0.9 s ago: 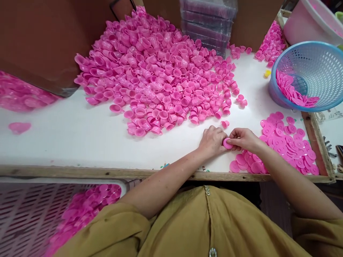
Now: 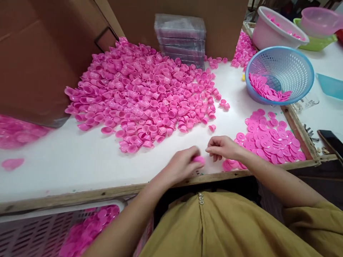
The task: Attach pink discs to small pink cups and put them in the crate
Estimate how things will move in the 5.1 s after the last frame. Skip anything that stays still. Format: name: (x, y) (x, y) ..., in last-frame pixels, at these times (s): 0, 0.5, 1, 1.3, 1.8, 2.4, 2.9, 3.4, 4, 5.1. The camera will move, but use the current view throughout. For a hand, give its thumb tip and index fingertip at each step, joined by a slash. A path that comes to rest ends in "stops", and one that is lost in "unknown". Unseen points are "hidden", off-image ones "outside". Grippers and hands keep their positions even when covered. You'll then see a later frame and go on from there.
small pink cup: (212, 128) (213, 130) (210, 144) (209, 145) hidden hidden hidden hidden hidden hidden
pink disc: hidden hidden hidden (248, 120) (208, 146) (206, 146) (207, 146) (207, 148) (204, 145) hidden
left hand: (199, 163)/(195, 162) (101, 197)/(94, 192) (209, 147)/(211, 142) (209, 146)/(208, 143) (211, 147)/(207, 143) (210, 146)/(205, 145) (210, 148)/(205, 146) (210, 151)/(206, 146) (209, 150)/(205, 146) (70, 230)/(69, 222)
right hand: (208, 148)/(212, 148) (214, 133)/(211, 131) (242, 129)/(246, 126) (245, 124)/(246, 127) (205, 143)/(211, 142) (205, 143)/(210, 142) (205, 143)/(210, 142) (205, 146)/(209, 145) (204, 148)/(209, 145) (209, 138)/(210, 138)

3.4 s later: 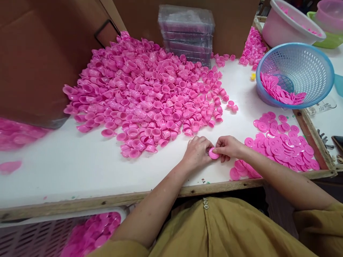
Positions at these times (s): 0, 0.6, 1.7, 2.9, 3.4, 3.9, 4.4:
left hand: (217, 157)/(212, 151) (216, 157)/(211, 151) (68, 244)/(67, 233) (215, 157)/(215, 151) (209, 153)/(208, 151) (206, 153)/(207, 151) (215, 149)/(215, 144)
right hand: (212, 152)/(216, 151) (210, 153)/(216, 151) (216, 144)/(218, 143) (222, 136)/(222, 136) (219, 145)/(216, 141) (222, 152)/(217, 147) (255, 130)/(252, 129)

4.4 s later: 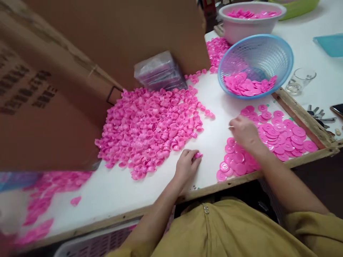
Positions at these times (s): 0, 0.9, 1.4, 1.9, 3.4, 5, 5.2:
left hand: (200, 157)/(200, 153) (199, 155)/(198, 153) (198, 159)/(196, 155) (198, 154)/(195, 156) (199, 157)/(196, 157) (107, 226)/(108, 230) (158, 177)/(159, 173)
right hand: (230, 129)/(229, 129) (190, 154)/(199, 151) (188, 154)/(199, 151) (189, 153)/(198, 149) (191, 154)/(202, 151) (197, 154)/(198, 153) (207, 147)/(208, 144)

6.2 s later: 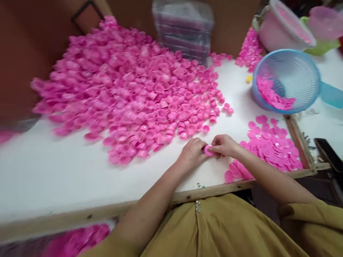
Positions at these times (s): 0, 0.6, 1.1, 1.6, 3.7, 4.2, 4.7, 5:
small pink cup: (206, 128) (206, 128) (206, 128) (206, 128) hidden (203, 143) hidden hidden
pink disc: hidden hidden hidden hidden hidden (242, 129) (223, 141) (211, 149)
right hand: (206, 150)/(213, 148) (206, 145)/(211, 144) (250, 122)/(253, 115) (242, 127)/(244, 122) (246, 129)/(241, 129) (244, 127)/(242, 127) unknown

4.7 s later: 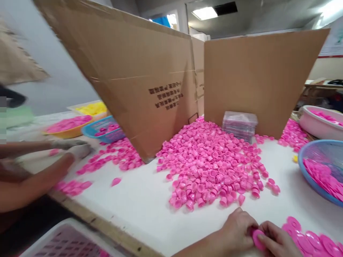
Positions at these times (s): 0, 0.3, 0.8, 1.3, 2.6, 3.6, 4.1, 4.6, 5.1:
pink disc: (272, 222) (257, 227) (257, 229) (255, 229) (259, 244) hidden hidden hidden hidden
left hand: (259, 235)/(257, 226) (258, 231)/(256, 232) (259, 231)/(255, 231) (259, 233)/(254, 233) (262, 251)/(256, 243) unknown

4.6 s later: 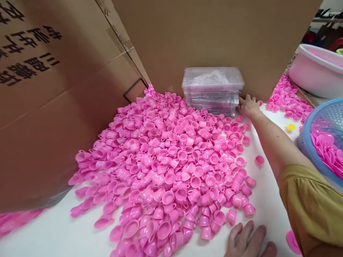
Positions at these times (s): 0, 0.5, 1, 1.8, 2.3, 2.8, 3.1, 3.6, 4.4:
pink disc: hidden hidden hidden hidden hidden (327, 237) outside outside outside
left hand: (270, 245)/(271, 244) outside/(276, 245) (243, 226)/(242, 205) outside outside outside outside outside outside
right hand: (235, 104)/(237, 100) (244, 122)/(244, 119) (271, 192)/(270, 182) outside (318, 232)/(303, 226) (323, 243)/(317, 243) outside outside outside

